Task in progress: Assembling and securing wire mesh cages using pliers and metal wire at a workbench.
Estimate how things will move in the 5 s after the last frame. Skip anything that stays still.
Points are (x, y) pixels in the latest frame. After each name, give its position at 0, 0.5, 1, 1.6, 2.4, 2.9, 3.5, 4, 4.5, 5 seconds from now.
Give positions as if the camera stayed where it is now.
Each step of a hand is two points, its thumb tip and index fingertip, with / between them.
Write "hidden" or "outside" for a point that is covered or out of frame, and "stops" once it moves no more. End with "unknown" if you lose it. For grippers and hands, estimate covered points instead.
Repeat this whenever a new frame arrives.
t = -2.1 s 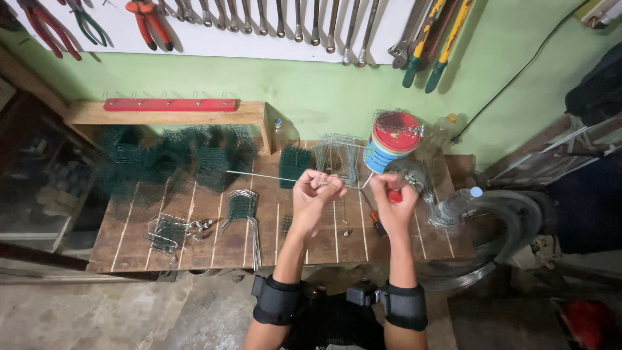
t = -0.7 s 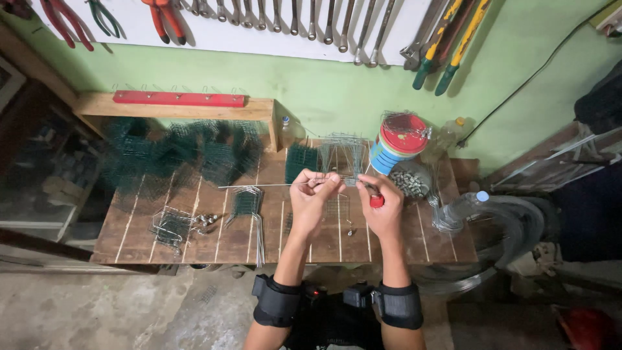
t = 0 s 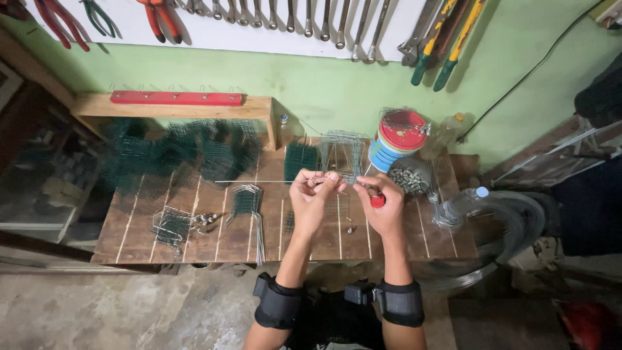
bent wire frame with mesh panel: (335, 180) (336, 181) (338, 182) (334, 180) (334, 181) (349, 186) (350, 178) (346, 178) (339, 173) (339, 162)
red-handled pliers: (375, 196) (373, 199) (369, 200) (367, 200) (389, 196) (407, 183) (392, 182) (382, 186) (366, 198) (356, 203)
left hand: (332, 175)/(325, 177) (334, 177)/(325, 178) (334, 178)/(326, 180) (333, 178)/(325, 180) (330, 178)/(322, 179) (346, 190)/(338, 183) (337, 182)/(334, 175) (330, 180)/(317, 169) (337, 181)/(333, 170) (330, 178)/(326, 161)
right hand: (357, 185)/(361, 179) (357, 188)/(360, 176) (354, 195)/(355, 176) (351, 189)/(353, 180) (362, 186)/(379, 172) (388, 173)/(390, 166) (377, 176)/(379, 171) (378, 177)/(382, 174) (360, 184)/(362, 176) (346, 191)/(346, 184)

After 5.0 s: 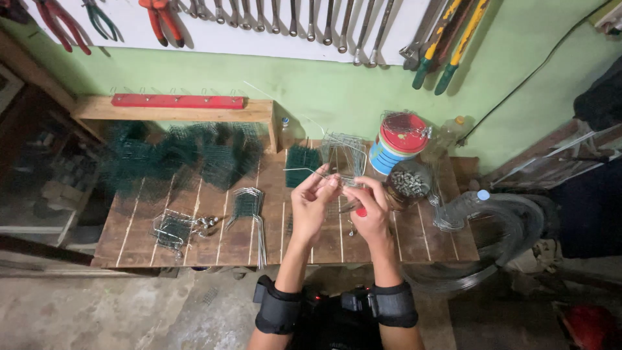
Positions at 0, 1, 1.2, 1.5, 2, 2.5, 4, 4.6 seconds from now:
red-handled pliers: (358, 207) (364, 206) (364, 206) (366, 207) (371, 208) (377, 206) (367, 199) (375, 202)
left hand: (332, 181)/(327, 165) (339, 183)/(333, 166) (338, 184)/(333, 167) (341, 185)/(335, 168) (344, 187)/(340, 172) (347, 186)/(342, 171) (338, 194)/(327, 180) (343, 192)/(334, 172)
right hand: (348, 194)/(348, 188) (361, 200)/(355, 186) (362, 202)/(356, 187) (364, 202)/(356, 185) (354, 196)/(360, 190) (357, 193)/(373, 193) (375, 184)/(363, 183) (355, 201)/(368, 188)

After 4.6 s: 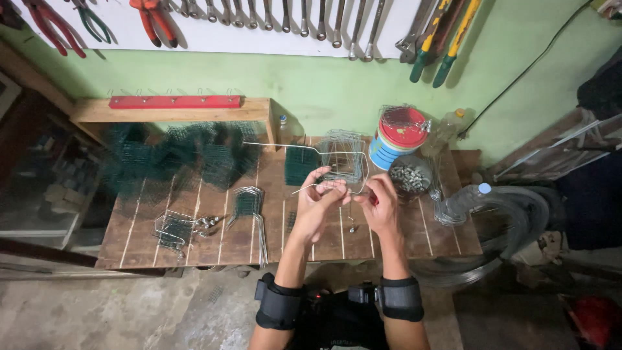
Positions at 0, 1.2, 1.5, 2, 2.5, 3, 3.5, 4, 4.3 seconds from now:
bent wire frame with mesh panel: (340, 170) (329, 161) (330, 159) (331, 160) (331, 161) (338, 164) (326, 166) (325, 176) (324, 176)
red-handled pliers: (372, 197) (355, 191) (359, 192) (355, 195) (355, 193) (358, 195) (352, 195) (345, 195) (344, 194)
left hand: (340, 188)/(330, 168) (335, 183)/(321, 169) (330, 180)/(317, 167) (336, 183)/(324, 167) (338, 184)/(326, 168) (343, 187)/(330, 169) (337, 186)/(320, 174) stops
right hand: (352, 196)/(365, 183) (349, 188)/(351, 182) (347, 186)/(353, 185) (357, 191)/(353, 189) (354, 189)/(353, 189) (354, 190)/(357, 190) (349, 189)/(344, 181) (347, 189)/(344, 207) (347, 189)/(342, 205)

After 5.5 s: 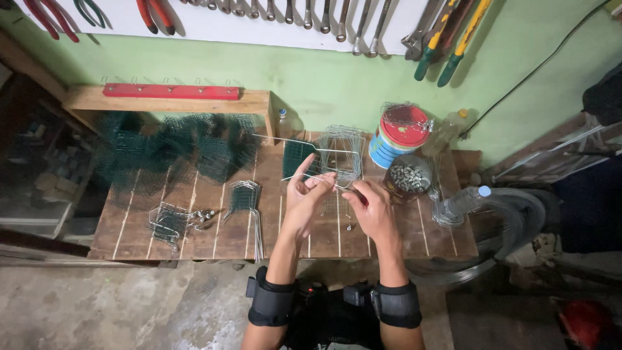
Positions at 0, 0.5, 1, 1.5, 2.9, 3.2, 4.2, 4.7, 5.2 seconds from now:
bent wire frame with mesh panel: (333, 167) (335, 161) (326, 156) (323, 157) (265, 129) (277, 127) (260, 126) (250, 134) (255, 136)
red-handled pliers: (357, 195) (358, 193) (376, 192) (375, 185) (330, 151) (334, 155) (311, 170) stops
left hand: (328, 181)/(313, 156) (334, 179)/(311, 150) (327, 177)/(304, 148) (325, 184)/(310, 153) (246, 123)/(243, 104) (264, 138)/(250, 105) (268, 153)/(266, 136) (256, 143)/(261, 141) (262, 146)/(264, 140)
right hand: (344, 193)/(353, 189) (347, 190)/(355, 192) (361, 184)/(373, 189) (360, 176)/(366, 183) (312, 141)/(306, 145) (321, 143)/(314, 149) (301, 155)/(295, 159) (296, 158)/(291, 164) (299, 158)/(296, 165)

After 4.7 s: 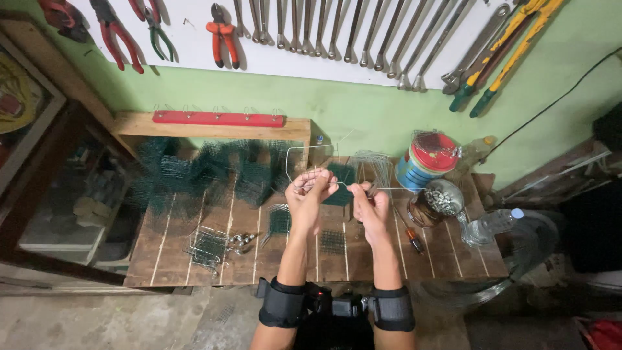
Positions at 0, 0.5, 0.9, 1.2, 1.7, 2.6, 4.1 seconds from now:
bent wire frame with mesh panel: (314, 164) (320, 166) (324, 166) (326, 168) (325, 171) (338, 165) (336, 164)
left hand: (323, 173)/(325, 170) (331, 176)/(329, 170) (338, 181)/(332, 170) (341, 187)/(333, 172) (343, 188)/(332, 175) (346, 187)/(337, 169) (348, 190)/(342, 169)

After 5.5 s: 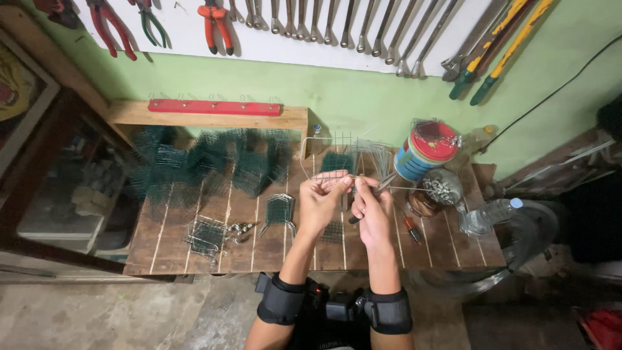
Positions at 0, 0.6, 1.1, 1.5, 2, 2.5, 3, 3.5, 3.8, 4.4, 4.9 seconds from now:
left hand: (347, 179)/(347, 173) (344, 180)/(345, 172) (343, 178)/(342, 172) (341, 178)/(340, 168) (341, 180)/(339, 168) (341, 180)/(339, 170) (336, 178)/(335, 170) (337, 179)/(337, 173) (340, 182)/(340, 171) (336, 176)/(334, 171) (342, 181)/(340, 171)

